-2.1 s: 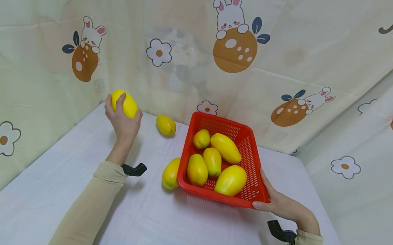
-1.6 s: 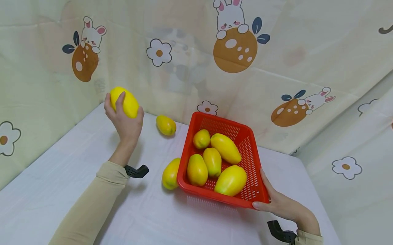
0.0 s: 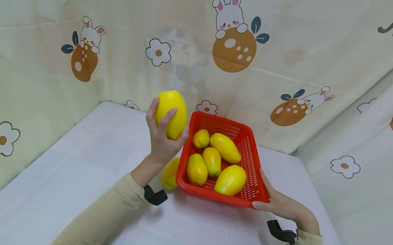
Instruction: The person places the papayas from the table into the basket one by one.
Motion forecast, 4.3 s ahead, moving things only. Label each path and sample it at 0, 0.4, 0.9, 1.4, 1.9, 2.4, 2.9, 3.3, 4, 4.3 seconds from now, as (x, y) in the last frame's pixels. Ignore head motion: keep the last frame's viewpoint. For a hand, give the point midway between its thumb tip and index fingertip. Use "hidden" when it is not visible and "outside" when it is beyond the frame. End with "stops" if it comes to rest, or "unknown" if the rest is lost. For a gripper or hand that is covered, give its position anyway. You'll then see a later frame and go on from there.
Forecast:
large long yellow papaya: (171, 114) (202, 140) (209, 148) (213, 155) (213, 162) (214, 166) (216, 172) (212, 178) stops
left hand: (188, 119) (215, 147) (222, 157) (226, 164) (226, 169) (227, 172) (231, 177) (227, 177) (223, 176) (223, 168)

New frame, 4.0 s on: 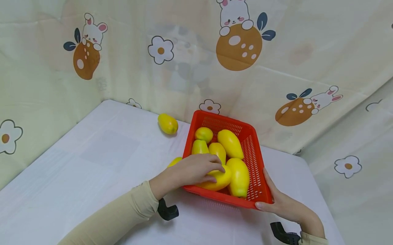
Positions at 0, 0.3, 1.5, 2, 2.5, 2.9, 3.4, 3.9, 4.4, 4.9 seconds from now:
yellow papaya with green tip: (168, 124) (168, 124) (168, 124) (168, 124) (168, 126) (166, 127) (169, 131) (168, 134) (165, 137) (164, 137)
left hand: (226, 177) (226, 168) (171, 115) (182, 125) (183, 130) (179, 129) (181, 134) (180, 137) (177, 140) (177, 139)

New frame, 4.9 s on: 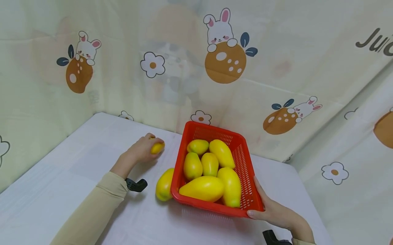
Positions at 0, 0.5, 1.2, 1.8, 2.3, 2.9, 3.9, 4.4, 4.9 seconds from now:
yellow papaya with green tip: (155, 146) (151, 141) (140, 124) (141, 117) (144, 113) (164, 118) (203, 157) (207, 169) (205, 167)
left hand: (169, 148) (164, 139) (149, 117) (148, 110) (153, 108) (175, 117) (216, 161) (218, 175) (216, 173)

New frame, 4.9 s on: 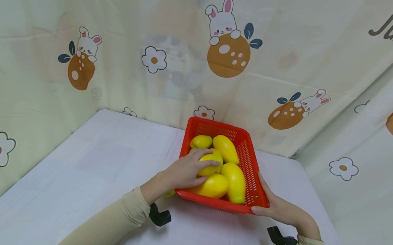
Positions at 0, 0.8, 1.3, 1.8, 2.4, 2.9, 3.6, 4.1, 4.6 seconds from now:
yellow papaya with green tip: (208, 164) (208, 161) (209, 161) (211, 161) (215, 160) (221, 162) stops
left hand: (219, 170) (218, 166) (218, 164) (218, 166) (214, 165) (216, 166) (199, 140) (182, 131) (183, 152)

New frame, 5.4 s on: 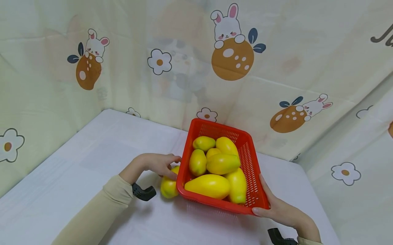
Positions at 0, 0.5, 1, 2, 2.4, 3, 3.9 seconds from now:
plump yellow papaya: (171, 182) (171, 185) (163, 173) (166, 162) (166, 164) (164, 152) (163, 124)
left hand: (188, 170) (192, 174) (180, 167) (181, 157) (179, 161) (175, 150) (175, 125)

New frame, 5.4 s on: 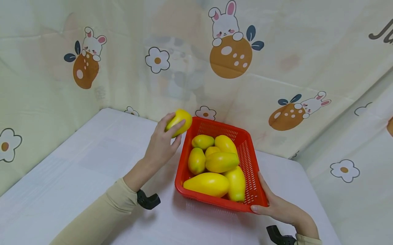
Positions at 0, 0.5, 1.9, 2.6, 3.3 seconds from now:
plump yellow papaya: (179, 123) (190, 132) (203, 153) (203, 150) hidden
left hand: (190, 129) (200, 139) (211, 160) (210, 163) unknown

